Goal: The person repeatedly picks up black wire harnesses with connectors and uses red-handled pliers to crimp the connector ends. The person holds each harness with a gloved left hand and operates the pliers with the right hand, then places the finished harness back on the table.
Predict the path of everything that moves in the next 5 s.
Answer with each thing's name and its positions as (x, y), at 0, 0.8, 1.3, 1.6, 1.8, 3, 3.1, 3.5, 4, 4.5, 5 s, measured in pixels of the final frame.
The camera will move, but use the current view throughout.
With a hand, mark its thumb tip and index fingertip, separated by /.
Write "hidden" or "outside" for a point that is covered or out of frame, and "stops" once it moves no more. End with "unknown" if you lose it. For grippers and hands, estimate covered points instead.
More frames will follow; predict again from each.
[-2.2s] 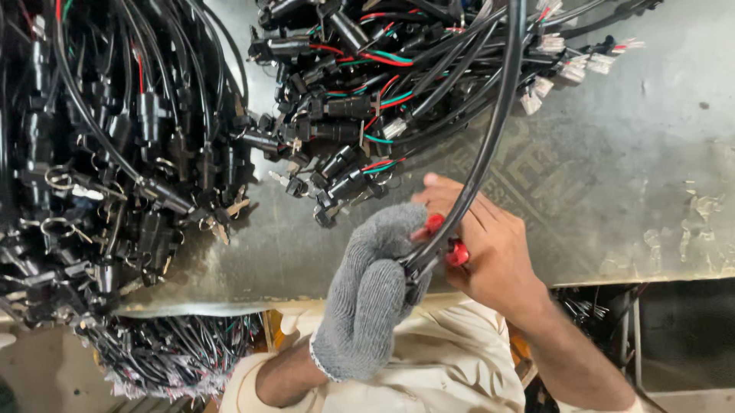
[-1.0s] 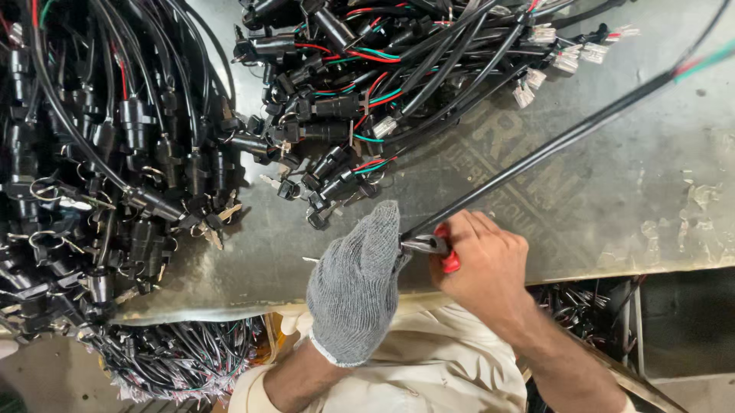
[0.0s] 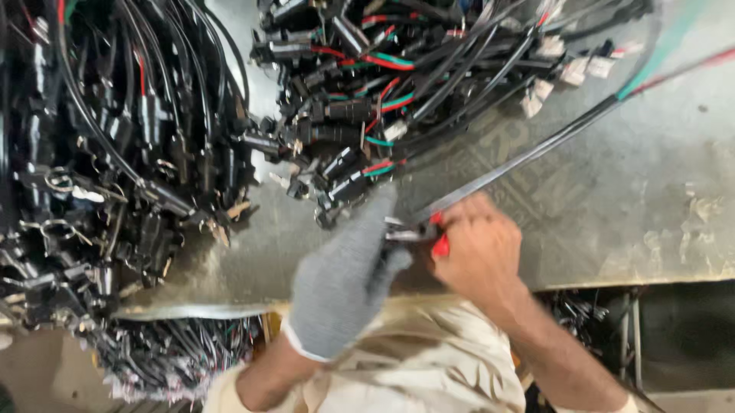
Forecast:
red-handled pliers: (436, 233) (469, 206) (493, 185) stops
black wire harness with key switch: (431, 142) (380, 45) (334, 330) (385, 268) (422, 256) (422, 248) (423, 272) (585, 360) (470, 141) (323, 224) (325, 260)
left hand: (407, 252)/(386, 187) (349, 133)/(341, 122) (426, 264)/(430, 238) (245, 201)/(314, 199) (351, 250)/(381, 236) (397, 264)/(390, 244) (405, 280)/(402, 260) (546, 376)/(524, 336) (420, 238)/(427, 202) (422, 256)/(405, 234) (435, 264)/(417, 245)
right hand: (427, 235)/(438, 221) (436, 139)/(466, 84) (387, 341)/(376, 315) (401, 284)/(404, 259) (402, 268)/(415, 252) (402, 271)/(420, 251) (489, 312)/(482, 273) outside/(613, 323) (406, 234)/(406, 191) (432, 247)/(453, 207) (447, 249)/(441, 220)

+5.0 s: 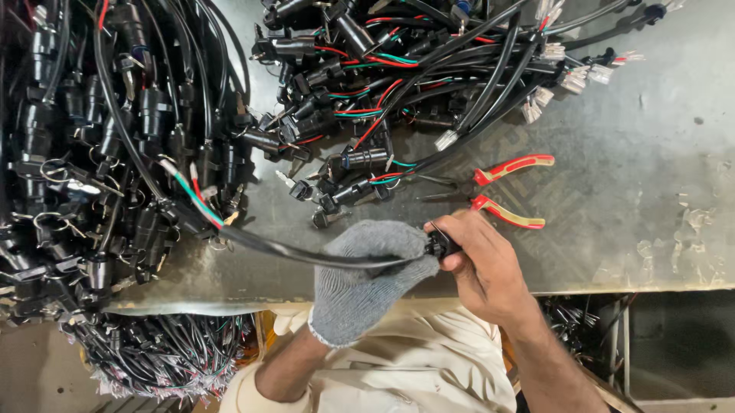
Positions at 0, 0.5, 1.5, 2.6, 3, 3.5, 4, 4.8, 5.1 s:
red-handled pliers: (491, 189) (491, 189) (491, 189) (448, 250) (450, 245) (448, 261) (441, 261) (462, 218) (471, 200)
black wire harness with key switch: (322, 259) (395, 157) (366, 189) (488, 215) (469, 208) (469, 174) (479, 172) (498, 250) (185, 168)
left hand: (431, 267)/(414, 247) (440, 256)/(422, 222) (424, 277)/(430, 261) (401, 274)/(410, 235) (416, 304)/(402, 224) (397, 273)/(403, 229) (392, 275)/(397, 224) (423, 320)/(436, 248) (186, 188)/(124, 129)
right hand: (443, 252)/(438, 223) (440, 256)/(428, 233) (418, 277)/(404, 246) (416, 253)/(438, 240) (424, 249)/(433, 228) (441, 263)/(453, 249) (433, 270)/(438, 243) (423, 277)/(440, 250) (431, 241)/(458, 176)

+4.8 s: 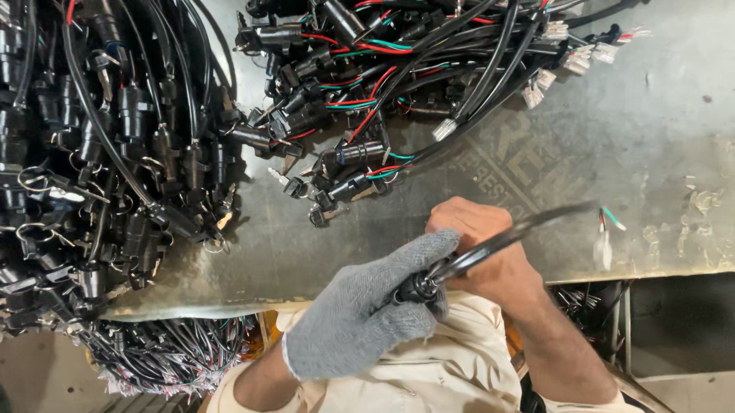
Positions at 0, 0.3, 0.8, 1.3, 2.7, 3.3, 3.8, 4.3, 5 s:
red-handled pliers: (462, 208) (470, 190) (484, 183) stops
black wire harness with key switch: (500, 241) (168, 171) hidden hidden hidden hidden hidden hidden hidden
black wire harness with key switch: (434, 154) (434, 154) (458, 170) (409, 203) (576, 341) (294, 202) (306, 208) (344, 160) (359, 153)
left hand: (425, 316)/(436, 241) (170, 192)/(99, 132) (404, 200)/(413, 141) (375, 291)/(387, 278) (534, 371)/(546, 348) (394, 224)/(385, 198) (422, 252)/(399, 202) (436, 264)/(440, 218) (428, 245)/(436, 227)
right hand: (423, 270)/(440, 242) (431, 233)/(456, 166) (477, 154)/(457, 137) (422, 225)/(408, 226) outside (409, 255)/(409, 212) (454, 243)/(430, 210) (440, 252)/(425, 253) (437, 244)/(422, 220)

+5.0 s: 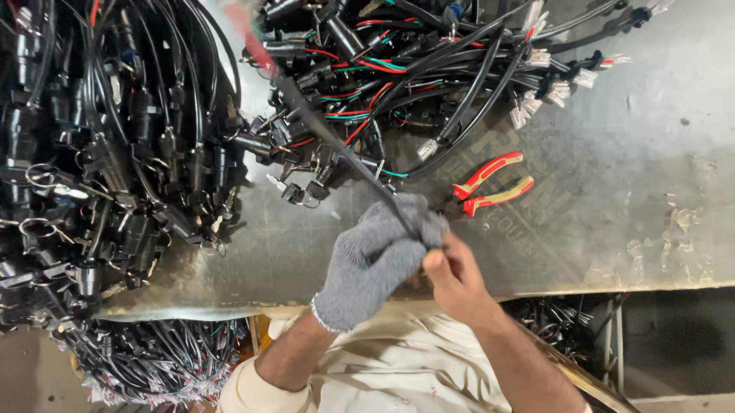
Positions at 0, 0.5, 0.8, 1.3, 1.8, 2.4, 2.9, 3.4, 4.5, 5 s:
red-handled pliers: (477, 195) (480, 204) (513, 242) (447, 240) (446, 253) (437, 257) (434, 250) (513, 195) stops
black wire harness with key switch: (356, 164) (397, 145) (462, 167) (476, 203) (455, 156) (469, 161) (465, 195) (148, 55) hidden hidden
black wire harness with key switch: (444, 155) (444, 155) (444, 155) (444, 155) (444, 155) (444, 155) (444, 155) (439, 158) (388, 285) (500, 352)
left hand: (420, 254)/(428, 237) (392, 251)/(399, 231) (405, 268)/(427, 238) (416, 320)/(417, 217) (405, 273)/(402, 226) (406, 277)/(392, 212) (407, 280)/(398, 209) (346, 200)/(351, 147) (364, 271)/(365, 251) (502, 371)/(513, 326)
right hand: (430, 255)/(416, 232) (472, 225)/(495, 183) (455, 244)/(458, 230) (421, 240)/(433, 217) (429, 256)/(442, 240) (423, 271)/(437, 249) (422, 255)/(430, 230) (421, 193)/(416, 170) (390, 305)/(391, 287) (645, 363)/(575, 366)

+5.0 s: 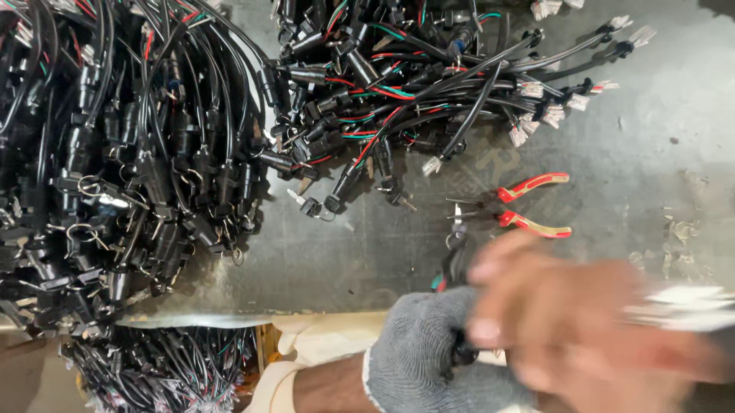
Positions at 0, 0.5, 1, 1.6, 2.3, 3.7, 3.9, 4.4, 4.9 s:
red-handled pliers: (516, 206) (516, 206) (516, 206) (516, 206) (516, 206) (516, 206) (516, 206) (498, 263) (455, 257)
black wire harness with key switch: (505, 338) (542, 235) (331, 260) (335, 228) (348, 203) (403, 151) (382, 158) (488, 184) (485, 223)
left hand: (510, 372)/(520, 330) (437, 307)/(447, 306) (427, 274)/(415, 254) (427, 271)/(420, 245) (425, 267)/(404, 217) (420, 256)/(423, 219) (395, 252)/(398, 230) (420, 274)/(439, 248) (410, 267)/(417, 228)
right hand: (629, 333)/(574, 348) (702, 205)/(590, 198) (435, 269)/(437, 242) (433, 282)/(435, 240) (432, 274)/(435, 242) (439, 282)/(444, 233) (467, 250)/(506, 189) (467, 271)/(466, 243) (424, 260)/(450, 244)

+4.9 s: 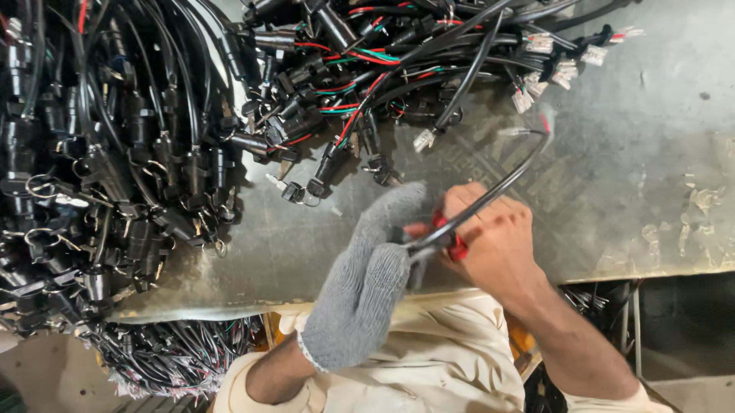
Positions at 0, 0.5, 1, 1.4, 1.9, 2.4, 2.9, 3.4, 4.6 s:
red-handled pliers: (450, 237) (447, 247) (459, 264) (447, 265) (457, 265) (479, 192) (492, 186) (508, 178) (508, 178)
black wire harness with key switch: (482, 202) (467, 165) (486, 178) (494, 171) (506, 234) (144, 122) hidden hidden hidden
black wire harness with key switch: hidden hidden hidden hidden hidden hidden (425, 164) (449, 227) (511, 285)
left hand: (400, 253)/(408, 208) (422, 277)/(392, 211) (414, 274)/(408, 231) (405, 266)/(406, 224) (425, 304)/(430, 229) (212, 196)/(126, 135) (361, 204)/(337, 146) (397, 232)/(411, 217) (494, 312)/(471, 277)
right hand: (419, 238)/(447, 221) (433, 259)/(441, 226) (443, 260)/(454, 238) (429, 273)/(436, 237) (406, 240)/(439, 229) (444, 202)/(475, 149) (466, 141)/(438, 135) (506, 260)/(475, 279) outside

